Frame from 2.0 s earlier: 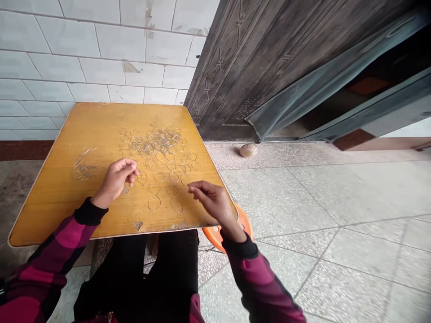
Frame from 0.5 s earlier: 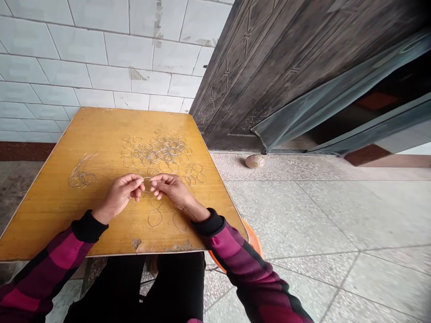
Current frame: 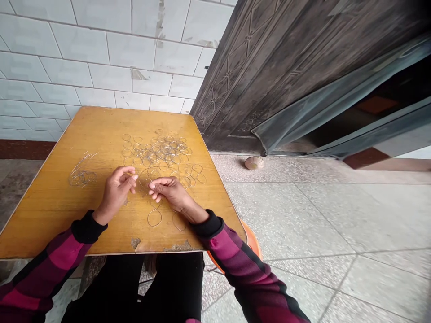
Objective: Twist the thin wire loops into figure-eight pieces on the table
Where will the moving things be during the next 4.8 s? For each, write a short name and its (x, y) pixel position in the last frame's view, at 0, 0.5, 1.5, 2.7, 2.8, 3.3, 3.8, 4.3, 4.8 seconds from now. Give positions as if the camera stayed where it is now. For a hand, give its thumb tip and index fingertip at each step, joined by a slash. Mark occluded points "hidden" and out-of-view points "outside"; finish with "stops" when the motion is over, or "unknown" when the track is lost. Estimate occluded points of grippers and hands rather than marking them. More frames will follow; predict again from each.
thin wire loop: (143, 177) (144, 189) (145, 187) (142, 190) (142, 190) (140, 186) (146, 183) stops
left hand: (138, 177)/(137, 173) (144, 182)/(144, 185) (149, 187)/(150, 188) (143, 181)/(140, 182) (143, 182)/(140, 182) (140, 177)/(137, 180) (139, 180)/(139, 182) (143, 183)/(143, 182) (144, 185)/(146, 190)
right hand: (149, 185)/(148, 188) (144, 192)/(141, 193) (153, 186)/(145, 178) (145, 201)/(137, 192) (144, 203)/(137, 194) (147, 205)/(141, 201) (157, 184)/(150, 180) (156, 187)/(148, 169) (156, 189)/(146, 176)

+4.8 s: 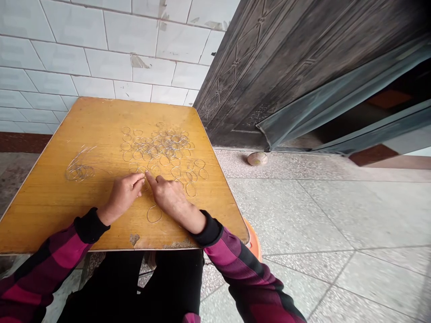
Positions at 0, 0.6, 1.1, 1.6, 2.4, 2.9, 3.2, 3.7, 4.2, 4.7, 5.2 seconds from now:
thin wire loop: (146, 178) (148, 180) (146, 181) (145, 181) (147, 178) (155, 178) (154, 178) (152, 185) (151, 188) (150, 185) (141, 180)
left hand: (143, 181)/(146, 186) (144, 183)/(143, 192) (142, 183)/(140, 192) (143, 184)/(141, 192) (144, 179)/(144, 185) (151, 191)/(154, 188) (146, 187)/(149, 184) (152, 194)/(148, 203) (152, 196)/(145, 204) (150, 191)/(145, 197) (137, 171)/(134, 174)
right hand: (156, 185)/(146, 172) (157, 187)/(149, 180) (155, 184)/(153, 186) (154, 182)/(151, 183) (148, 175)/(147, 177) (160, 167)/(159, 172) (159, 170)/(159, 175) (155, 178)/(154, 185) (153, 181)/(151, 185) (152, 180)/(150, 178) (142, 188)/(139, 189)

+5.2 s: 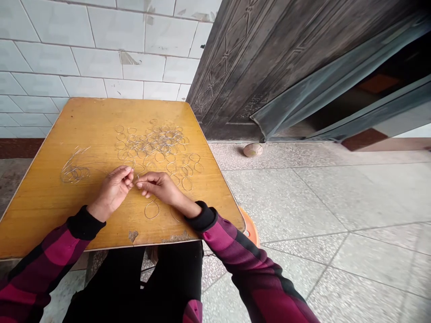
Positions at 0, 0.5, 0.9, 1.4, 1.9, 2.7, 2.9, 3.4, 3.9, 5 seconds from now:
thin wire loop: (136, 178) (136, 179) (136, 178) (136, 180) (136, 178) (142, 172) (145, 174) (144, 177) (141, 174) (145, 175)
left hand: (131, 169)/(129, 172) (133, 170)/(132, 174) (134, 171)/(133, 178) (135, 172)/(134, 180) (135, 175)/(135, 183) (138, 178)/(136, 186) (142, 183)/(138, 191) (142, 184)/(138, 192) (143, 184)/(138, 192) (143, 181)/(138, 189)
right hand: (137, 186)/(135, 187) (137, 182)/(138, 186) (137, 182)/(140, 187) (138, 182)/(141, 187) (139, 185)/(141, 189) (152, 169)/(149, 167) (154, 169)/(146, 163) (152, 172)/(144, 167) (147, 173)/(138, 171) (150, 169)/(145, 165)

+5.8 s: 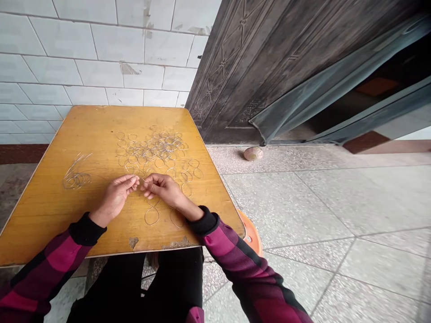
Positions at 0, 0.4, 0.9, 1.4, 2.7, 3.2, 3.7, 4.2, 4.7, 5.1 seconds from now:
left hand: (137, 179)/(137, 181) (136, 180)/(135, 188) (138, 180)/(137, 190) (140, 185)/(139, 193) (139, 185)/(138, 189) (139, 187)/(137, 193) (140, 187)/(139, 192) (144, 186)/(141, 192) (141, 183)/(137, 194) (136, 180)/(139, 185)

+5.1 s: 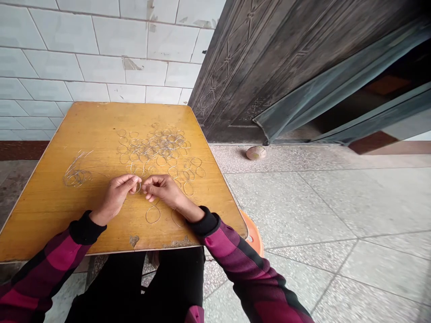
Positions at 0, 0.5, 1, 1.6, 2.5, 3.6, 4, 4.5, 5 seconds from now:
thin wire loop: (139, 184) (139, 182) (139, 182) (141, 182) (149, 181) (143, 176) (146, 176) stops
left hand: (138, 178)/(140, 183) (137, 179)/(141, 184) (139, 179)/(144, 181) (143, 183)/(141, 189) (151, 189)/(145, 200) (139, 183)/(139, 188) (147, 186)/(144, 193) (145, 187)/(144, 194) (140, 181)/(140, 187)
right hand: (140, 186)/(143, 190) (140, 188)/(141, 191) (142, 186)/(144, 190) (142, 187)/(143, 189) (153, 173)/(154, 179) (146, 182)/(147, 172) (151, 178)/(147, 167) (155, 176)/(149, 169) (155, 173)/(153, 168)

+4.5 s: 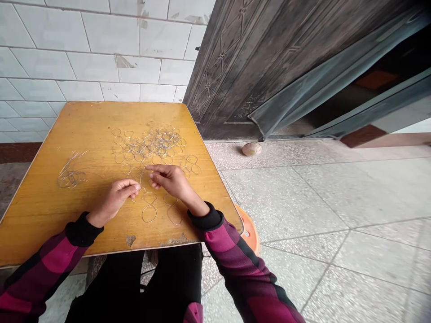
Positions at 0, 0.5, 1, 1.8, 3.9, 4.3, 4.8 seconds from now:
thin wire loop: (142, 178) (142, 177) (144, 175) (200, 191) hidden hidden hidden
thin wire loop: hidden hidden hidden hidden hidden (60, 168) (129, 176)
right hand: (150, 175)/(143, 169) (149, 172)/(148, 167) (149, 171)/(148, 169) (210, 185)/(206, 182) (141, 175)/(138, 175) (144, 177)/(140, 178) (140, 175)/(137, 173)

